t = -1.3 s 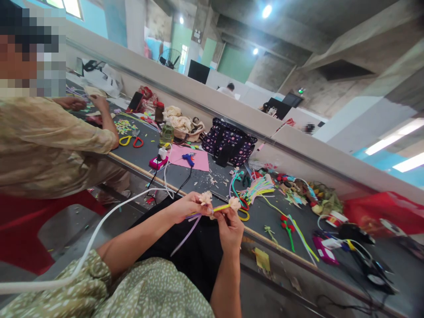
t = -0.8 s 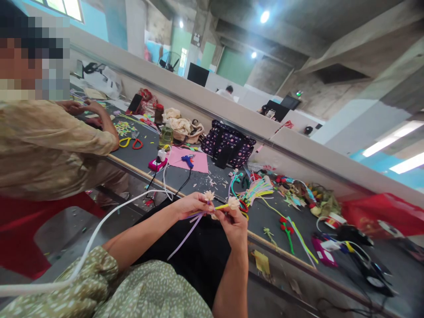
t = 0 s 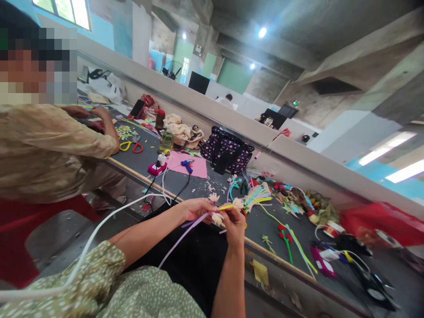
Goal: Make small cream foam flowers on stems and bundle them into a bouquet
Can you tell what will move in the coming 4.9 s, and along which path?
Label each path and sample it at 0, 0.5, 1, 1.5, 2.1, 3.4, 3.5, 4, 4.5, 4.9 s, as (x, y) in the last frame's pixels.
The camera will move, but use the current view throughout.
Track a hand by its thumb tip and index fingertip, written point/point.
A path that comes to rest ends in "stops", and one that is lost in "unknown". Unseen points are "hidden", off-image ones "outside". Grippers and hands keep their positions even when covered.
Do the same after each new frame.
bunch of cream foam flowers on yellow and purple stems: (218, 210) (219, 207) (217, 208) (216, 207) (216, 209) (215, 208) (214, 209) (212, 212) (210, 217) (211, 218)
left hand: (218, 211)/(218, 212) (212, 213)/(215, 203) (209, 209)/(215, 207) (215, 209)/(213, 212) (214, 213)/(215, 210) (212, 211)/(213, 211) (212, 211)/(212, 209) (209, 212)/(210, 215) (211, 219)/(210, 220) (212, 220)/(209, 219)
right hand: (221, 212)/(221, 211) (223, 209)/(223, 210) (218, 210)/(217, 211) (218, 210)/(217, 213) (221, 212)/(219, 213) (216, 209)/(216, 212) (215, 210)/(214, 212) (213, 214)/(212, 214) (215, 216)/(214, 218) (216, 218)/(216, 219)

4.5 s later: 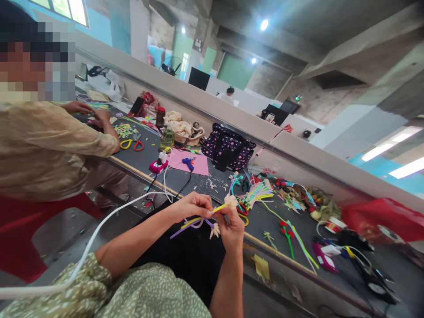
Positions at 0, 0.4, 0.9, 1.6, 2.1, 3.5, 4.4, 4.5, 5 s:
bunch of cream foam flowers on yellow and purple stems: (212, 214) (213, 215) (212, 214) (214, 204) (213, 203) (218, 204) (216, 204) (215, 205) (214, 208)
left hand: (213, 216)/(212, 217) (214, 217)/(211, 216) (212, 216)/(213, 215) (206, 210)/(213, 203) (214, 204)/(211, 205) (212, 209)/(217, 199) (217, 206)/(215, 208) (216, 207)/(215, 206) (215, 212)/(214, 210)
right hand: (217, 213)/(216, 215) (218, 215)/(218, 216) (218, 213)/(218, 212) (217, 204)/(217, 202) (216, 206)/(215, 205) (222, 204)/(222, 206) (219, 208)/(219, 210) (219, 209)/(219, 209) (220, 212)/(220, 213)

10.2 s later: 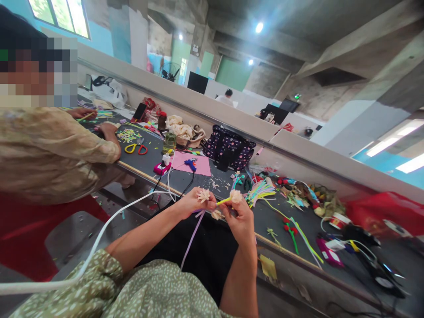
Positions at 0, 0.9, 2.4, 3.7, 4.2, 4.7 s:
bunch of cream foam flowers on yellow and purple stems: (215, 204) (221, 197) (217, 199) (221, 200) (217, 202) (216, 210)

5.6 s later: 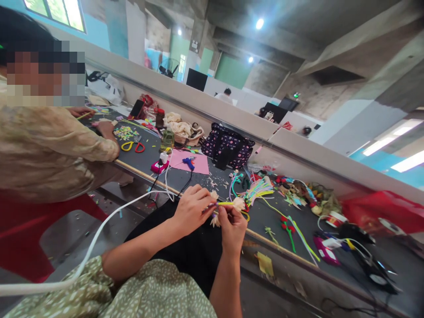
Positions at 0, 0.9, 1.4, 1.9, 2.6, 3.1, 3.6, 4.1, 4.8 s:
bunch of cream foam flowers on yellow and purple stems: (219, 206) (215, 212) (219, 206) (217, 202) (219, 209) (223, 199) (223, 194) (225, 200) (265, 240)
left hand: (216, 206)/(216, 205) (217, 215)/(215, 214) (215, 208)/(218, 202) (219, 204)/(217, 205) (219, 210)/(219, 209) (224, 199)/(221, 198) (221, 194)/(219, 194) (223, 201)/(222, 202) (267, 242)/(262, 241)
right hand: (221, 207)/(220, 208) (221, 213)/(221, 214) (227, 205)/(225, 207) (224, 207)/(223, 207) (225, 210)/(225, 210) (228, 201)/(228, 201) (231, 207)/(229, 205) (228, 201)/(227, 201) (273, 245)/(271, 246)

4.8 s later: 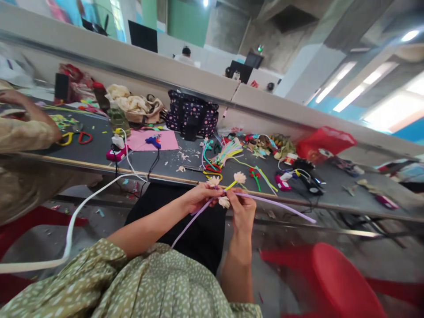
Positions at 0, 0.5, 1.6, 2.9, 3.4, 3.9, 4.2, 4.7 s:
bunch of cream foam flowers on yellow and purple stems: (224, 191) (202, 176) (193, 180) (192, 172) (189, 172) stops
left hand: (224, 192)/(222, 192) (199, 177)/(198, 179) (193, 180)/(192, 181) (187, 178)/(192, 169) (189, 175)/(188, 174) (193, 172)/(191, 173) (189, 170)/(188, 171) (188, 171)/(187, 167)
right hand: (230, 193)/(230, 194) (203, 178)/(203, 179) (196, 178)/(198, 180) (195, 173)/(197, 176) (193, 172)/(193, 176) stops

